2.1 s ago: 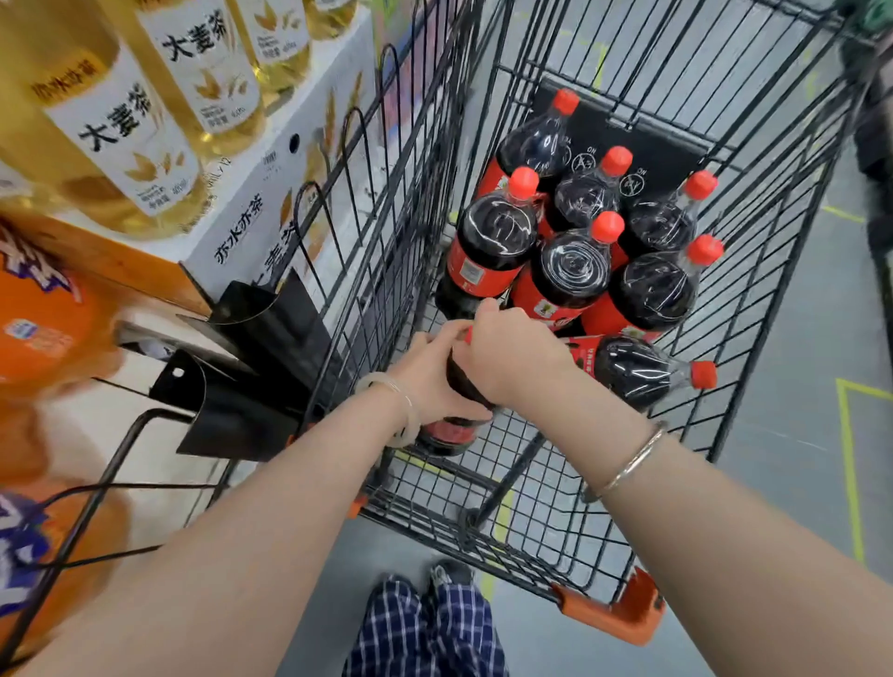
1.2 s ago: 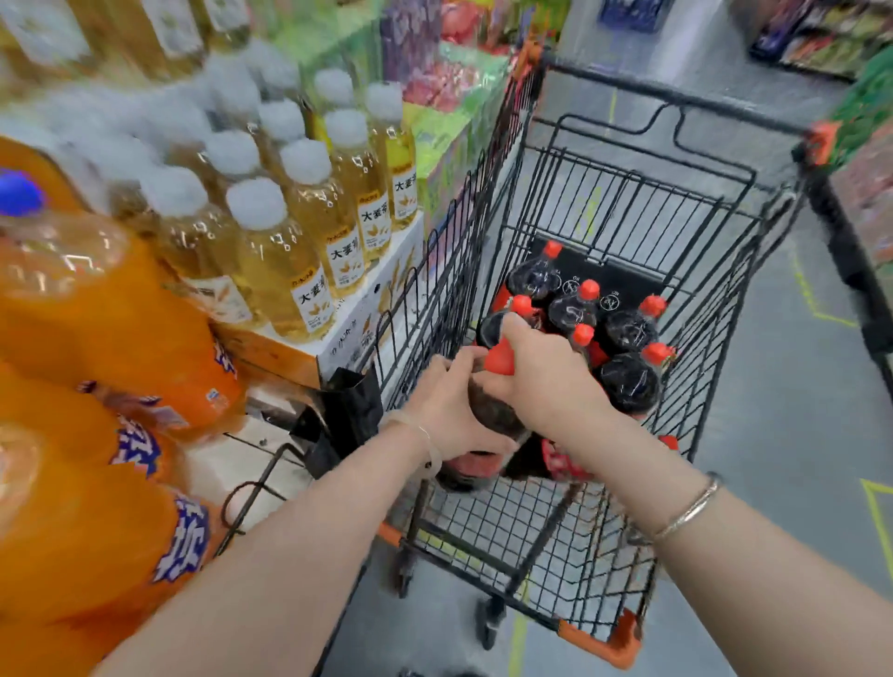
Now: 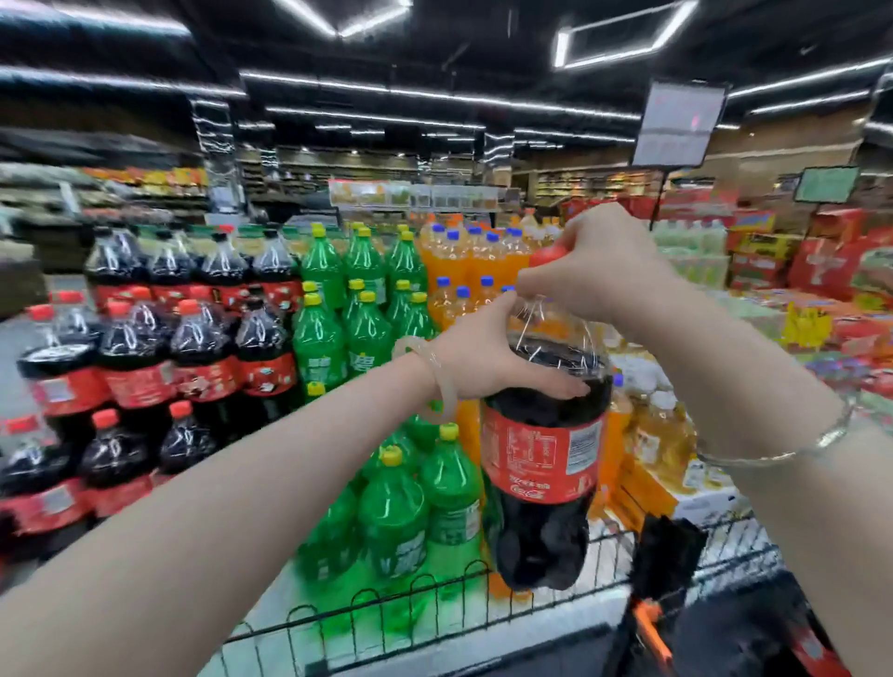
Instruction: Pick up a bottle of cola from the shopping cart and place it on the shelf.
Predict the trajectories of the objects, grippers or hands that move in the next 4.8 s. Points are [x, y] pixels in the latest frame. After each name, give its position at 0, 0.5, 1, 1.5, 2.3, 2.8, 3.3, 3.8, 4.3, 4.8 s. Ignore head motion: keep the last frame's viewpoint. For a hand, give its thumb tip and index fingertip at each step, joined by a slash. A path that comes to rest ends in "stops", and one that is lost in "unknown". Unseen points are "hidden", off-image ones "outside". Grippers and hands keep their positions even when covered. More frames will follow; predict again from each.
large red-capped cola bottle: [541, 433] [186, 454] [182, 452] [233, 457] [268, 472] [270, 472] [263, 483] [263, 483] hidden hidden
left hand: [590, 396]/[551, 314] [167, 408]/[192, 335] [179, 412]/[170, 365] [234, 431]/[219, 398] [263, 458]/[261, 429] [262, 453]/[258, 417] [260, 426]/[248, 389] [368, 374]/[374, 333] [731, 541]/[729, 464] outside
right hand: [520, 285]/[552, 279] [126, 296]/[166, 291] [132, 349]/[154, 339] [194, 382]/[218, 371] [234, 407]/[249, 396] [239, 406]/[251, 392] [239, 386]/[258, 380] [372, 361]/[393, 360] [757, 506]/[791, 530] outside

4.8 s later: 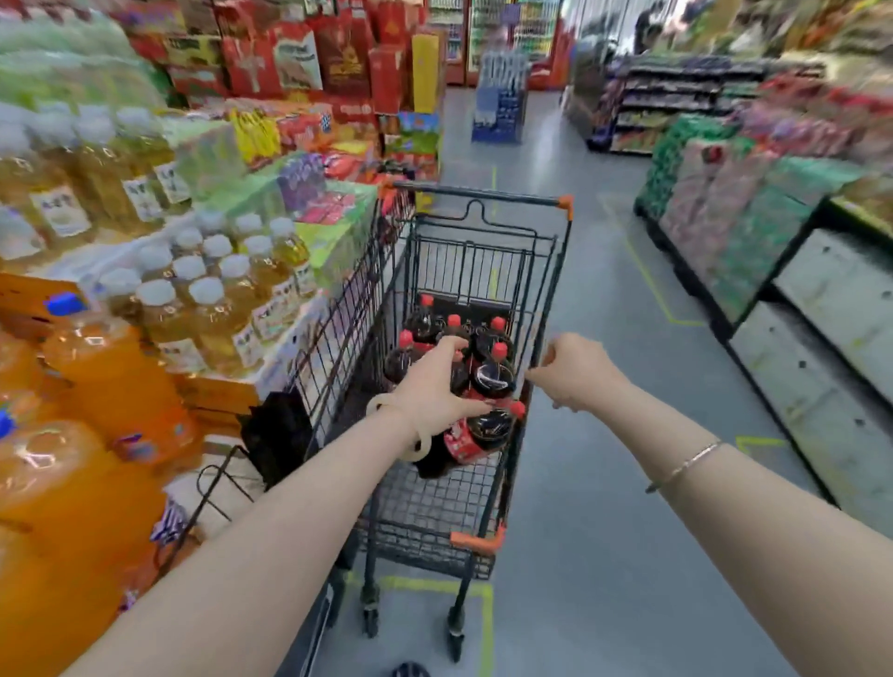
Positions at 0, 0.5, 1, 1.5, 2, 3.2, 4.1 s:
large red-capped cola bottle: [466, 440] [466, 440] [472, 430] [471, 445] [450, 435] [437, 357] [172, 435]
left hand: [493, 405]/[469, 343] [477, 381]/[467, 341] [490, 424]/[477, 398] [491, 439]/[481, 400] [467, 437]/[442, 390] [440, 342]/[424, 300] [107, 400]/outside
right hand: [528, 368]/[547, 374] [525, 355]/[529, 359] [509, 386]/[507, 382] [515, 408]/[511, 409] [452, 397]/[454, 382] [403, 282]/[415, 275] outside

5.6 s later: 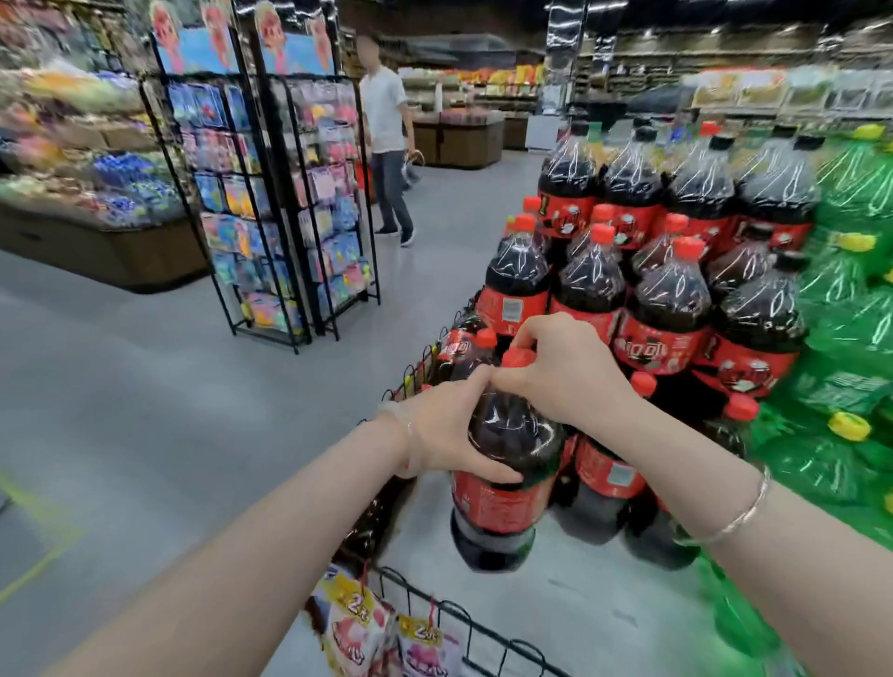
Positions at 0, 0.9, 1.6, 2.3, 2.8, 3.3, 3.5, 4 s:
large red-capped cola bottle: [505, 468] [430, 427] [431, 421] [420, 427] [429, 433] hidden hidden hidden
left hand: [515, 472]/[503, 391] [442, 459]/[460, 409] [433, 440]/[464, 393] [441, 441]/[466, 394] [533, 397]/[564, 339] outside outside unknown
right hand: [481, 365]/[510, 357] [437, 378]/[459, 385] [440, 368]/[461, 366] [432, 363]/[459, 369] [534, 303]/[577, 326] outside unknown

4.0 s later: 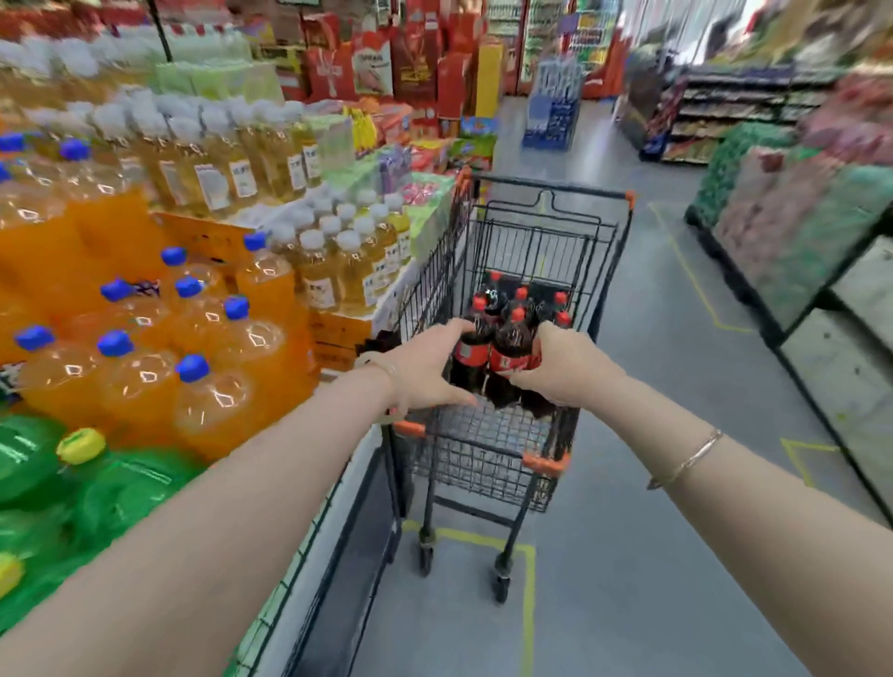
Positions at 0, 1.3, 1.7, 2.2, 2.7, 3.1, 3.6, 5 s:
large red-capped cola bottle: [509, 355] [509, 355] [508, 343] [506, 350] [504, 355] [506, 361] [506, 364] [488, 327]
left hand: [483, 398]/[475, 321] [534, 314]/[522, 288] [509, 330]/[496, 312] [500, 330]/[495, 315] [499, 340]/[492, 323] [500, 346]/[493, 328] [500, 350]/[492, 330] [490, 336]/[472, 303]
right hand: [506, 373]/[535, 352] [554, 293]/[562, 288] [513, 309]/[518, 300] [514, 320]/[516, 316] [512, 326]/[513, 319] [515, 334]/[514, 326] [514, 332]/[514, 325] [479, 271]/[490, 262]

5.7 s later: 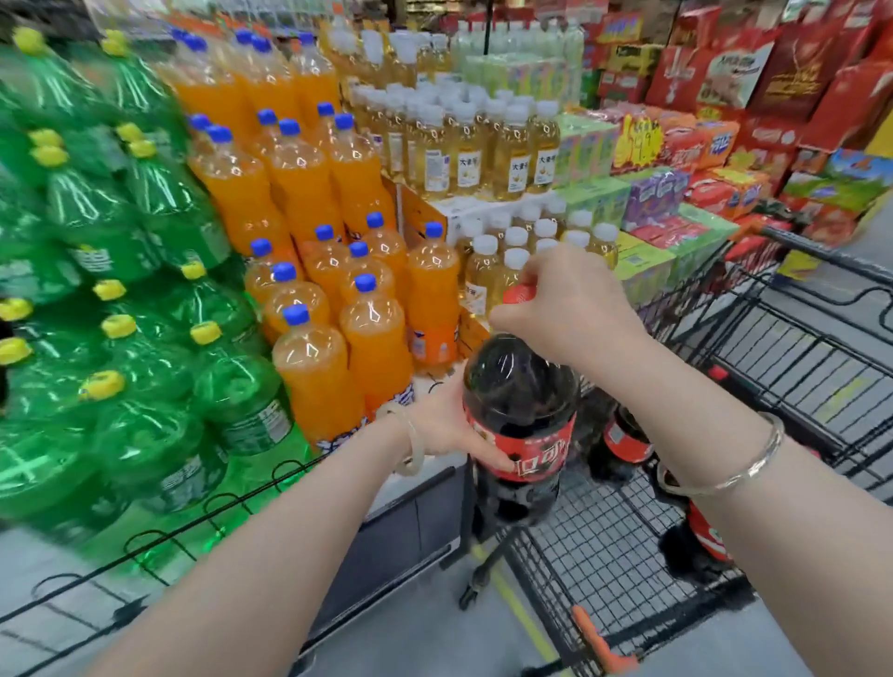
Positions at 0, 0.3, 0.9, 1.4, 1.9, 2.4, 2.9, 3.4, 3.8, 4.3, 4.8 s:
large red-capped cola bottle: [519, 423] [304, 471] outside outside outside outside outside outside outside stops
left hand: [510, 461]/[500, 365] [289, 535]/[287, 399] outside outside outside outside outside outside outside outside [51, 385]/[101, 405]
right hand: [495, 310]/[527, 308] [179, 348]/[218, 345] outside outside outside outside outside outside outside outside [178, 392]/[183, 405]

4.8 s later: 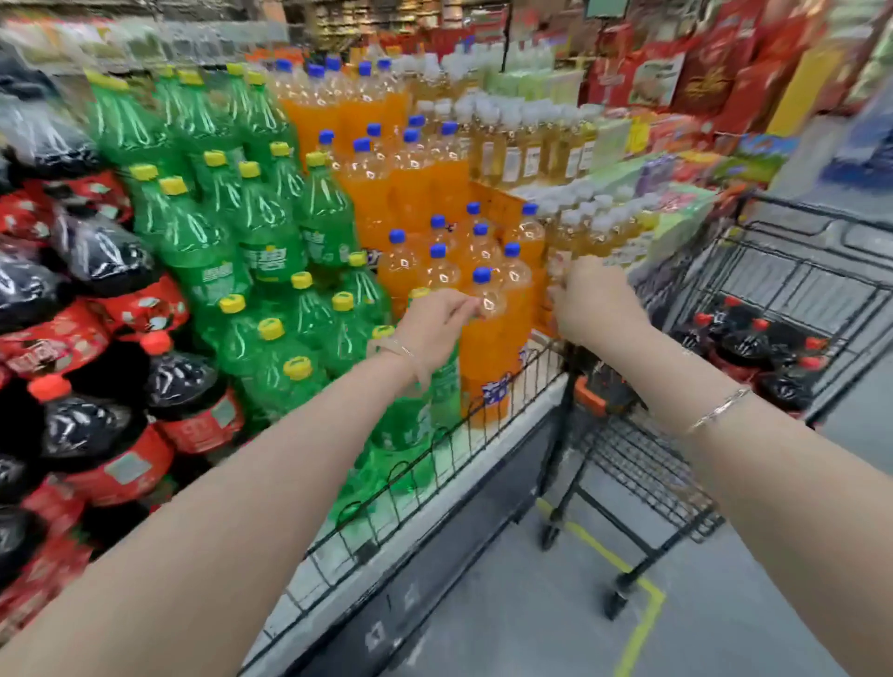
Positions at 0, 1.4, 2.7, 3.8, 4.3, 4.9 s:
large red-capped cola bottle: [784, 394] [784, 394] [791, 384] [827, 235] [800, 219] [627, 310]
left hand: [477, 296]/[482, 316] [823, 318]/[810, 302] [799, 395]/[776, 371] [824, 259]/[803, 217] [798, 234]/[747, 191] [653, 315]/[550, 261]
right hand: [560, 290]/[568, 297] [886, 312]/outside [803, 366]/[813, 366] [837, 173]/[849, 179] [796, 135]/[823, 132] [604, 181]/[645, 174]

